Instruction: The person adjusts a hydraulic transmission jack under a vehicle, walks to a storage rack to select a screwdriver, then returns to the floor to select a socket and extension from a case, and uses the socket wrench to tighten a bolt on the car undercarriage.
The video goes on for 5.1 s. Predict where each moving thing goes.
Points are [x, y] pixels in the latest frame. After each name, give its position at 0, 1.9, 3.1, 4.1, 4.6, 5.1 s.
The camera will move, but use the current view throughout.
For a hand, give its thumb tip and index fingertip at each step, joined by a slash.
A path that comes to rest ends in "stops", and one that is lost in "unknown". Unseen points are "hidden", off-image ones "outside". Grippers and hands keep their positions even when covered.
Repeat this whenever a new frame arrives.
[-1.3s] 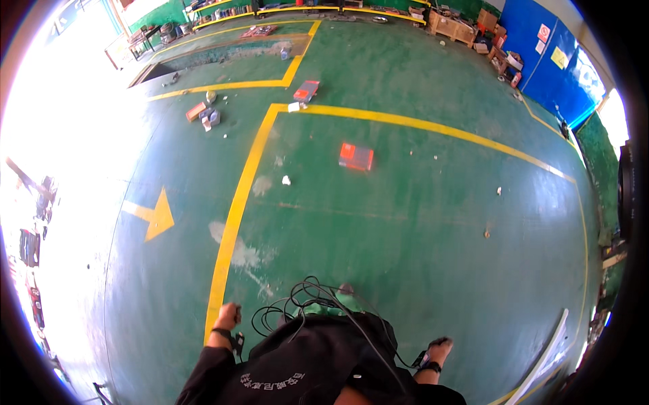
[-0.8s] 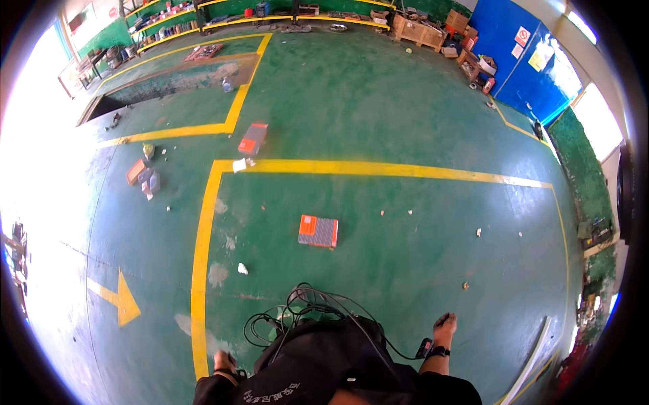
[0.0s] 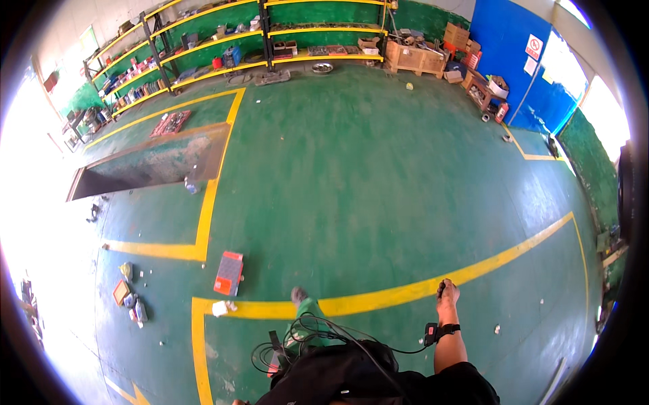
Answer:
left hand: [241, 387]/[244, 386] [268, 80]/[266, 81] [288, 58]/[289, 57] [279, 57]/[279, 57] [280, 46]/[282, 45] [284, 41]/[284, 42]
right hand: [446, 281]/[445, 286] [363, 66]/[362, 65] [350, 35]/[350, 35] [344, 34]/[343, 34] [342, 36]/[342, 36] [348, 37]/[348, 37]

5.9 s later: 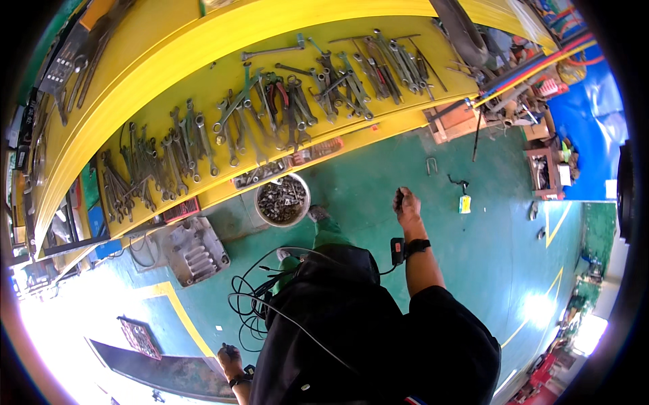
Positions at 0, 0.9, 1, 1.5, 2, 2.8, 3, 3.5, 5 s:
black-handled screwdriver: [101, 28] [101, 28] [101, 28] [101, 28] [101, 28] [101, 28] [100, 23] [58, 210] outside
left hand: [224, 346]/[222, 342] [267, 362]/[265, 364] [265, 359]/[260, 361] [278, 355]/[262, 348] [290, 346]/[280, 347] [260, 343]/[267, 336] [257, 346]/[263, 335] [235, 390]/[240, 389] outside
right hand: [402, 188]/[400, 192] [387, 161]/[385, 165] [386, 161]/[385, 165] [385, 144]/[385, 149] [351, 120]/[353, 127] outside [82, 58]/[105, 4] [65, 277]/[65, 246] outside

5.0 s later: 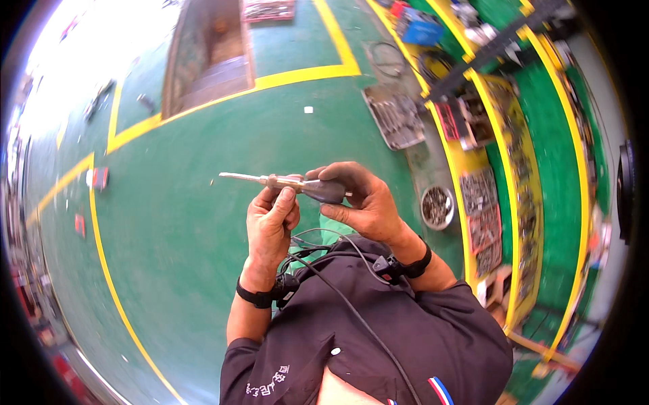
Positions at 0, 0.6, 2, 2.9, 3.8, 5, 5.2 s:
black-handled screwdriver: [289, 183] [439, 154] [569, 142] [579, 127] hidden hidden hidden
left hand: [288, 189]/[297, 182] [445, 157]/[441, 158] [493, 74]/[495, 79] [480, 65]/[481, 67] [465, 73]/[463, 78] [406, 121]/[402, 123] [405, 120]/[401, 125]
right hand: [327, 211]/[325, 175] [468, 173]/[456, 170] [569, 143]/[565, 144] [579, 127]/[580, 133] [537, 208]/[533, 212] [509, 286]/[505, 287] [506, 282]/[501, 284]

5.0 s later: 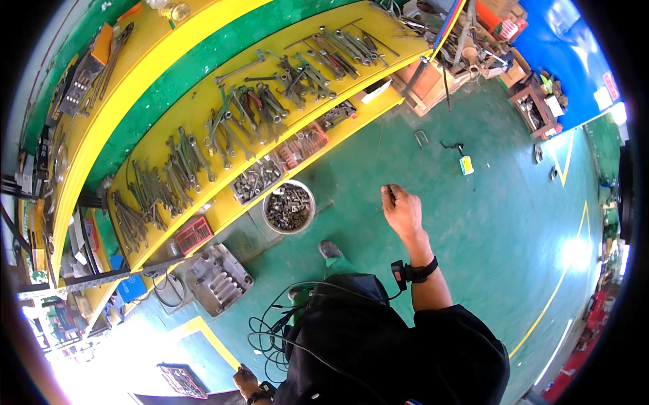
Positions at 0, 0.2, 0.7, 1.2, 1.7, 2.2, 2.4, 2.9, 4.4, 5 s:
left hand: [243, 368]/[248, 373] [244, 373]/[251, 376] [254, 385]/[257, 385] [281, 398]/[280, 398] [319, 404]/[317, 403] outside outside [305, 400]/[305, 401] outside outside
right hand: [386, 189]/[388, 192] [377, 184]/[381, 189] [397, 213]/[397, 219] [380, 238]/[380, 242] [360, 253]/[363, 257] [260, 252]/[264, 256] [217, 257]/[222, 259] [184, 290]/[188, 294] [126, 323]/[129, 325] [115, 327]/[116, 329]

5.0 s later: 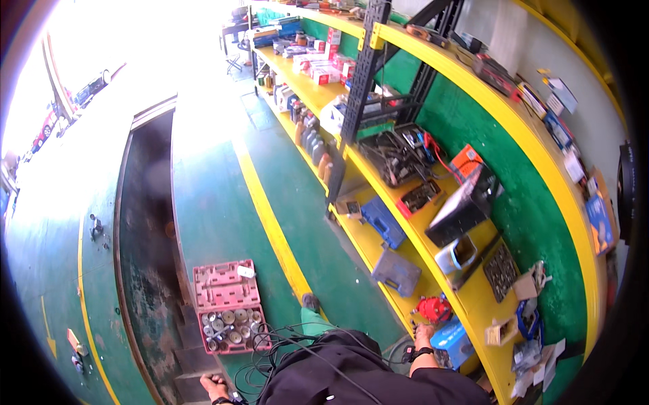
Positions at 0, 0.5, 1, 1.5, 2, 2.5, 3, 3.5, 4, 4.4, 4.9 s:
left hand: [208, 374]/[210, 377] [202, 308]/[203, 311] [177, 203]/[176, 203] [180, 157]/[180, 155] [181, 138]/[181, 138] [177, 122]/[177, 122] [172, 125]/[172, 125] [166, 119]/[166, 119] [173, 109]/[174, 110] [173, 79]/[174, 81] [181, 66]/[182, 67]
right hand: [418, 323]/[415, 325] [371, 200]/[368, 208] [330, 128]/[329, 134] [313, 89]/[312, 93] [305, 79]/[304, 82] [294, 80]/[293, 83] [281, 67]/[280, 71] [271, 64]/[270, 67] [255, 53]/[255, 56] [240, 46]/[240, 49] [231, 40]/[231, 43]

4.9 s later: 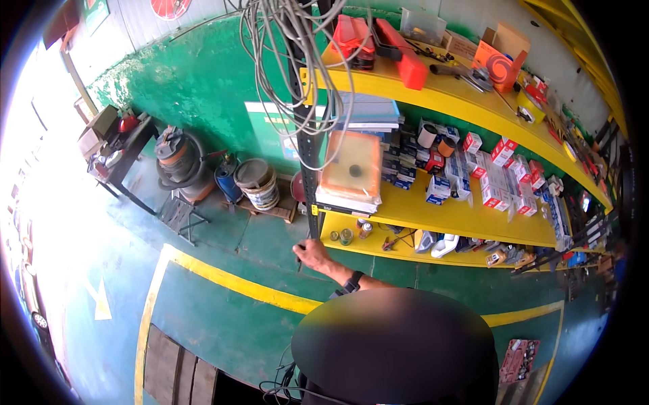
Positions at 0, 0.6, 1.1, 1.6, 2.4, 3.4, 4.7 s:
left hand: [251, 393]/[255, 392] outside outside outside outside unknown
right hand: [295, 246]/[298, 253] [254, 237]/[259, 245] [172, 231]/[175, 235] [106, 238]/[109, 241] [57, 318]/[60, 320] unknown

